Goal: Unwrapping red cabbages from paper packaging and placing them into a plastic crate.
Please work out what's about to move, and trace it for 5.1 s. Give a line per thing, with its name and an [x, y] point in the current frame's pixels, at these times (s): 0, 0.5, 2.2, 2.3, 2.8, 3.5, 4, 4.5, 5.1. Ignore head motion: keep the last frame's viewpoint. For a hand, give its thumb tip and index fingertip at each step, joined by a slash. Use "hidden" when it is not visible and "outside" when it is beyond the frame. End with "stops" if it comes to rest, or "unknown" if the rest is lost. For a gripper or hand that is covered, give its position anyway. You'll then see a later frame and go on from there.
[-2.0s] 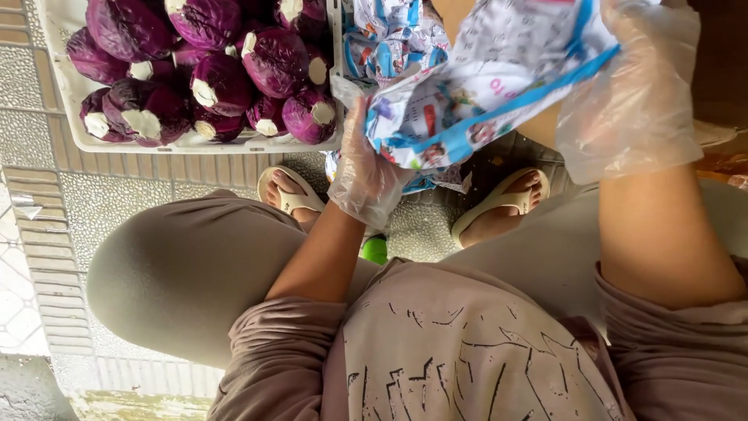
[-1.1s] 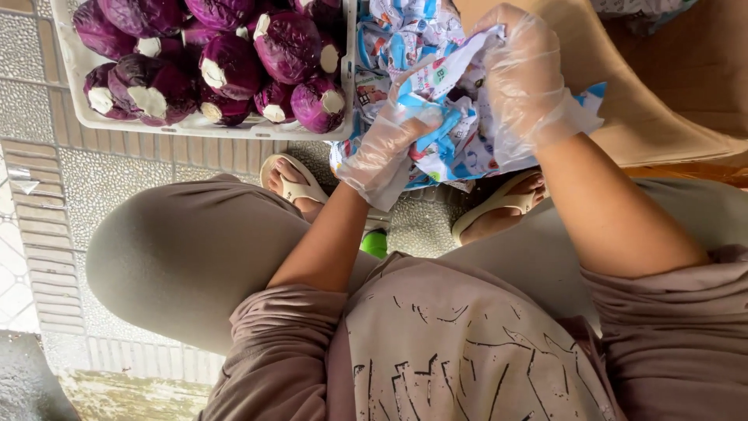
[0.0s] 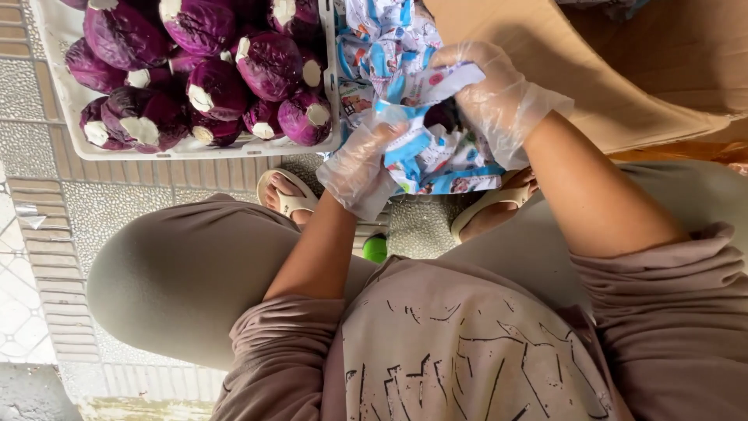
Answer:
red cabbage with a dark blemish near the stem: [439, 116] [410, 103] [443, 119] [441, 124] [433, 113] [527, 16] [510, 26] [462, 112] [397, 127]
blue and white printed paper wrapper: [438, 134] [446, 121] [410, 92] [410, 96] [399, 115] [421, 121] [412, 114] [425, 183] [425, 183]
large open cardboard box: [625, 58] [625, 58] [625, 58] [625, 58] [625, 58] [625, 58] [625, 58] [625, 58] [654, 31]
left hand: [408, 124]/[409, 107] [343, 133]/[357, 97] [379, 160]/[399, 115] [366, 128]/[408, 96] [397, 88]/[392, 107] [420, 115]/[412, 69] [413, 97]/[419, 75] [359, 99]/[351, 52] [342, 105]/[401, 93]
right hand: [471, 100]/[430, 65] [467, 63]/[455, 29] [410, 92]/[402, 74] [405, 109]/[402, 100] [397, 109]/[416, 76] outside outside [490, 52]/[453, 66] [513, 60]/[515, 63]

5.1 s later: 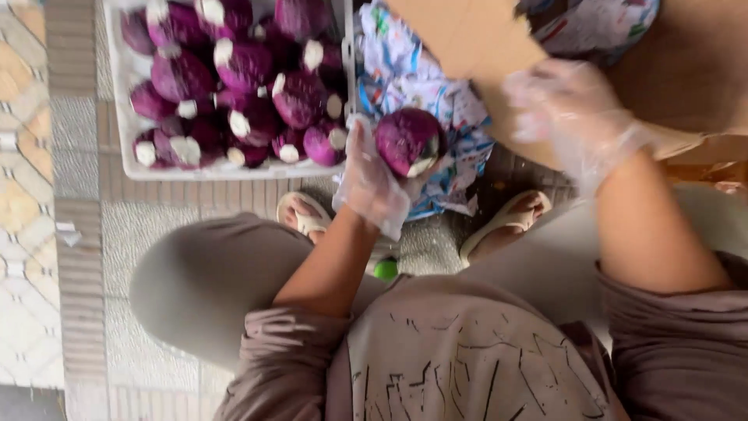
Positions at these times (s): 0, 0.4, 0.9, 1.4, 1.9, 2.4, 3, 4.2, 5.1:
red cabbage with a dark blemish near the stem: [410, 143] [420, 124] [413, 126] [404, 118] [421, 99] [435, 98] [404, 119] [425, 130] [410, 118]
large open cardboard box: [608, 53] [604, 54] [595, 41] stops
left hand: [364, 122]/[413, 116] [377, 117]/[425, 105] [374, 121]/[402, 107] [367, 116]/[426, 95] [381, 117]/[411, 84] [401, 110]/[406, 86] [353, 104]/[421, 94] [389, 115]/[430, 107] [375, 111]/[413, 89]
right hand: [506, 86]/[508, 89] [529, 95]/[551, 124] [525, 48]/[521, 54] [514, 74]/outside [453, 119]/[442, 75] [466, 136]/[441, 74] [428, 152]/[423, 81] [474, 97]/[451, 74] [446, 116]/[453, 84]

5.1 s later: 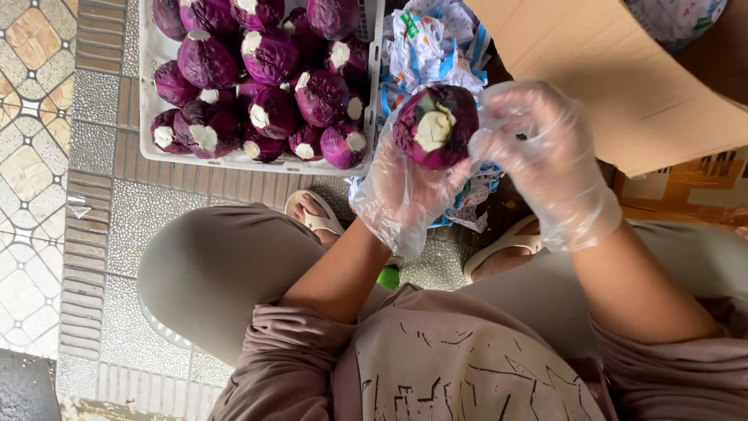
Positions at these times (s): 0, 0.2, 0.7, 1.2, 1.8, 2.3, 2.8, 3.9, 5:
left hand: [402, 116]/[442, 98] [394, 111]/[441, 97] [371, 141]/[417, 97] [413, 94]/[445, 93] [436, 139]/[426, 98] [401, 117]/[447, 102] [421, 129]/[439, 101] [390, 119]/[454, 113] [401, 125]/[466, 118]
right hand: [474, 129]/[486, 98] [447, 151]/[471, 128] [470, 135]/[487, 137] [480, 114]/[489, 116] [513, 112]/[517, 104] [479, 123]/[483, 116] [477, 129]/[479, 124] [469, 130]/[467, 111] [492, 125]/[489, 131]

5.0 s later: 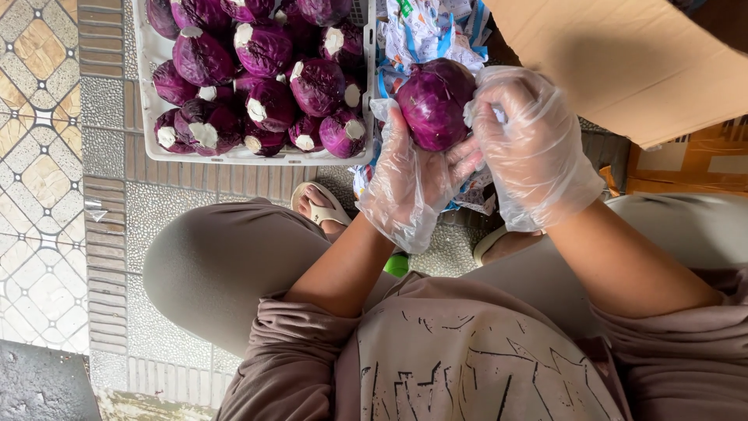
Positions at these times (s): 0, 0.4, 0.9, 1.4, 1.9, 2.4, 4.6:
red cabbage with a dark blemish near the stem: [436, 104] [428, 101] [420, 111] [432, 118] [440, 125] [449, 144] [405, 123]
long purple cabbage leaf: hidden hidden hidden hidden [493, 73] [513, 90] [430, 93]
left hand: [391, 109]/[461, 97] [385, 107]/[459, 97] [361, 102]/[418, 70] [394, 104]/[441, 90] [394, 114]/[450, 94] [415, 124]/[438, 119] [372, 110]/[420, 75]
right hand: [486, 102]/[482, 108] [467, 109]/[470, 100] [465, 119]/[464, 123] [500, 96]/[495, 100] [529, 49]/[537, 68] [554, 48]/[566, 77] [591, 204]/[582, 182]

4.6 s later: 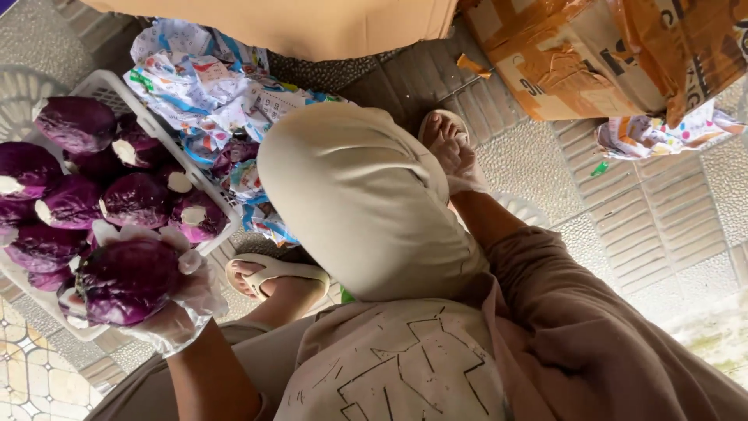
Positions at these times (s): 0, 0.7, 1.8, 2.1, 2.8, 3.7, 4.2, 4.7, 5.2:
red cabbage with a dark blemish near the stem: [126, 278] [114, 258] [77, 263] [115, 242] [132, 224] [165, 215] [175, 208] [186, 209] [250, 184]
small purple cabbage leaf: hidden hidden hidden hidden hidden hidden hidden [142, 181] [195, 163]
left hand: [69, 305]/[95, 235] outside/[76, 212] [41, 247]/[69, 178] [22, 277]/[28, 221] [40, 244]/[114, 169] [84, 236]/[171, 175] [103, 227]/[173, 180] [98, 224]/[183, 167] [181, 168]/[255, 146]
right hand: [453, 133]/[436, 116] [92, 152]/[117, 198] [24, 236]/[76, 213] [82, 213]/[101, 201] [72, 194]/[118, 189] [162, 187]/[140, 183] [170, 173]/[175, 185] [141, 161]/[149, 189] [203, 137]/[195, 154]

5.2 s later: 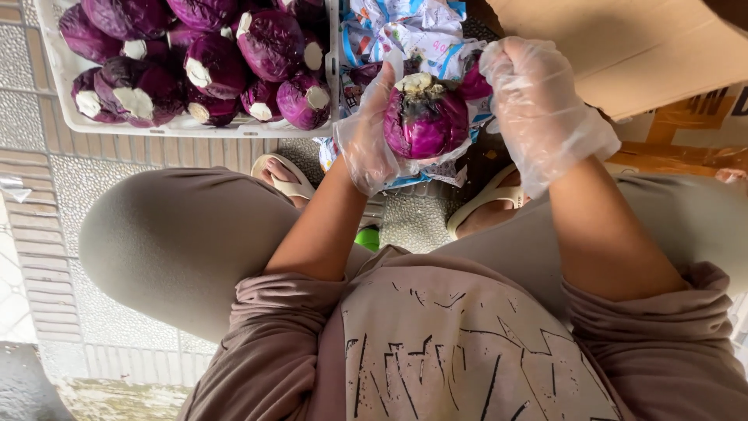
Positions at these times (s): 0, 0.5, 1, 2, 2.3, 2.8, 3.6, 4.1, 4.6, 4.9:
red cabbage with a dark blemish near the stem: [425, 118] [423, 97] [414, 55] [382, 64] [349, 53] [378, 67] [397, 76] [417, 56] [424, 38] [410, 49]
small purple cabbage leaf: [476, 82] [475, 59] [490, 34] [472, 48] [486, 32] hidden hidden hidden hidden hidden
left hand: [386, 59]/[456, 92] [361, 38]/[444, 44] [351, 47]/[429, 27] [416, 60]/[427, 92] [300, 49]/[365, 29] [309, 51]/[389, 32] [344, 59]/[386, 39] [378, 68]/[378, 49] [425, 85]/[385, 43] [361, 49]/[417, 28]
right hand: [499, 67]/[499, 80] [502, 33]/[492, 45] [522, 30]/[514, 52] [486, 21]/[454, 48] [519, 72]/[488, 62] [451, 36]/[451, 63] [433, 68]/[419, 59] [464, 47]/[452, 30] [467, 20]/outside [457, 37]/[442, 18]

